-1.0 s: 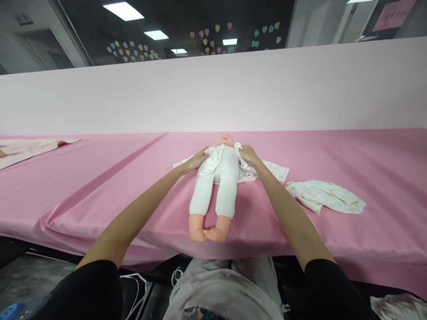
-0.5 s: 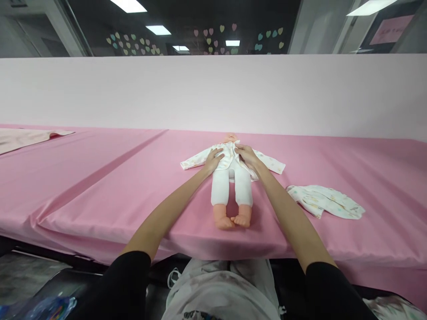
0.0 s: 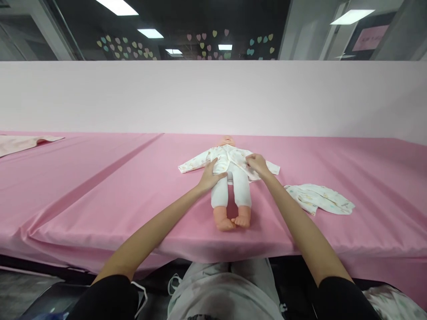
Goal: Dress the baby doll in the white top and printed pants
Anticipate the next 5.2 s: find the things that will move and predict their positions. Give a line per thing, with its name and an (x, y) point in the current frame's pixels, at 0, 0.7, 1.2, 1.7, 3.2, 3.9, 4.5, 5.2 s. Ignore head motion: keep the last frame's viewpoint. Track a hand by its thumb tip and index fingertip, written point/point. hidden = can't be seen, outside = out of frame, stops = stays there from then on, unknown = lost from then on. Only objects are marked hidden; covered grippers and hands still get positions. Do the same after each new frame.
white baby top: (229, 158) (229, 152) (222, 153) stops
printed baby pants: (318, 197) (318, 197) (318, 197) (297, 185) (245, 173) (242, 142) (237, 146) (227, 193)
left hand: (227, 174)/(218, 159) (215, 161)/(215, 159) (227, 179)/(229, 183) (228, 180)/(229, 185) (253, 145)/(250, 112) (216, 108)/(227, 103) (212, 74)/(217, 79) (214, 167)/(215, 163)
right hand: (245, 160)/(243, 159) (251, 163)/(249, 166) (258, 172)/(257, 167) (299, 176)/(296, 179) (234, 150)/(240, 128) (255, 107)/(256, 101) (265, 79)/(266, 75) (215, 162)/(215, 163)

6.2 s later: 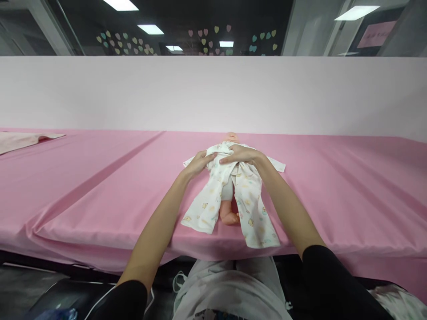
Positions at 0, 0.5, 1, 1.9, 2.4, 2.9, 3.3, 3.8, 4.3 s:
baby doll: (230, 180) (230, 180) (230, 180) (230, 180) (230, 180) (230, 180) (230, 180) (230, 180) (241, 170)
printed baby pants: (232, 187) (235, 185) (238, 186) (239, 185) (243, 189) (241, 189) (242, 190) (260, 175) (269, 172)
left hand: (220, 155)/(219, 159) (218, 152)/(220, 153) (223, 160)/(225, 155) (219, 158)/(222, 156) (219, 157)/(223, 156) (224, 160)/(225, 155) (226, 159)/(226, 155) (215, 174)/(225, 165) (237, 196)/(250, 180)
right hand: (221, 165)/(224, 156) (218, 155)/(219, 151) (220, 157)/(219, 153) (220, 161)/(217, 157) (225, 173)/(220, 164) (226, 180)/(225, 170) (225, 168)/(224, 167) (279, 135)/(273, 140) (268, 149)/(271, 151)

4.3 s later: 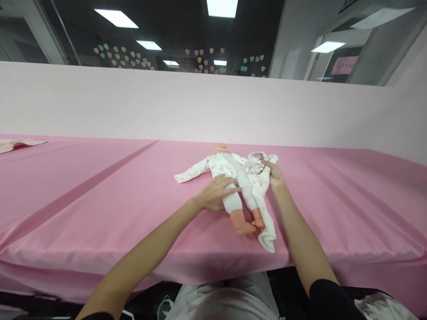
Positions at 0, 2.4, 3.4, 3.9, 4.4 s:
printed baby pants: (260, 182) (228, 185) (225, 186) (223, 187) (224, 189)
right hand: (259, 160)/(262, 162) (225, 174)/(221, 167) (229, 174)/(222, 178) (223, 184)/(224, 171) (219, 188)/(221, 172)

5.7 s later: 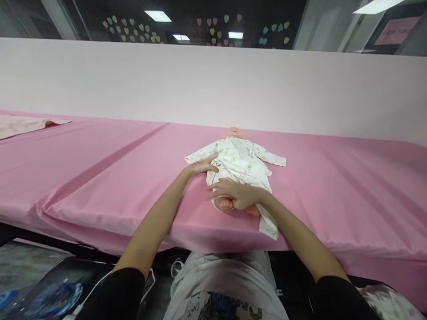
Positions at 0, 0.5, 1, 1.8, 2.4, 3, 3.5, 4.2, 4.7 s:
printed baby pants: (239, 181) (245, 184) (247, 185) (243, 186) stops
left hand: (218, 172)/(223, 161) (250, 167)/(247, 162) (246, 157)/(234, 164) (242, 175)/(249, 160) (252, 182)/(260, 156) (241, 178)/(234, 170) (247, 156)/(246, 159) (247, 159)/(246, 159) (249, 170)/(249, 166)
right hand: (230, 203)/(214, 205) (250, 162)/(252, 168) (252, 161)/(251, 164) (241, 174)/(244, 169) (241, 174)/(245, 173) (243, 172)/(242, 167) (246, 161)/(246, 157) (242, 166)/(239, 159) (246, 166)/(244, 161)

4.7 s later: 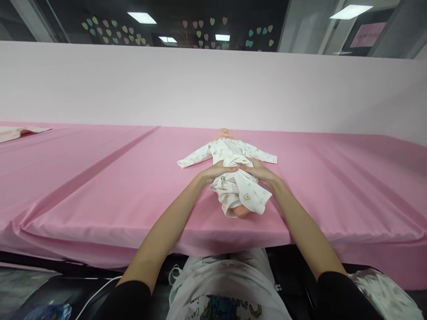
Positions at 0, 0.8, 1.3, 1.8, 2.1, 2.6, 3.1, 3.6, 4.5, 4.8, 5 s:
left hand: (241, 170)/(241, 165) (241, 165)/(240, 162) (243, 177)/(242, 163) (238, 167)/(238, 161) (247, 173)/(243, 161) (235, 163)/(243, 166) (240, 175)/(241, 154) (238, 189)/(257, 180) (245, 173)/(242, 172) (251, 177)/(243, 175) (249, 175)/(245, 175)
right hand: (238, 166)/(236, 161) (238, 169)/(236, 163) (239, 171)/(236, 164) (241, 175)/(237, 163) (241, 164)/(240, 161) (242, 170)/(240, 160) (266, 197)/(262, 184) (263, 193)/(262, 181) (252, 185)/(250, 173) (256, 189)/(252, 183) (251, 187)/(250, 183)

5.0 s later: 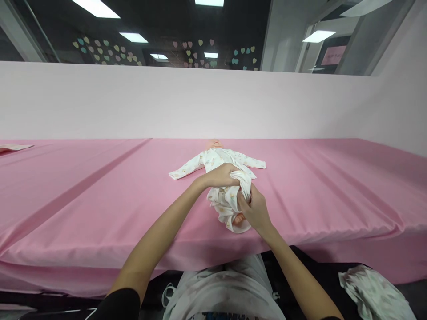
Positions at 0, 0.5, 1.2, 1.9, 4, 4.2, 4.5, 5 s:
white baby top: (219, 158) (219, 158) (219, 158) (219, 158) (204, 156) (205, 161) stops
left hand: (238, 183)/(234, 182) (233, 191)/(239, 186) (239, 184)/(239, 178) (244, 184)/(243, 186) (206, 161)/(210, 163) (230, 185)/(220, 190) (229, 194)/(226, 194) (225, 179)/(228, 169)
right hand: (240, 194)/(239, 190) (240, 194)/(238, 181) (244, 188)/(247, 177) (247, 191)/(249, 175) (244, 157)/(243, 157) (229, 184)/(228, 184) (232, 190)/(231, 190) (230, 190)/(227, 182)

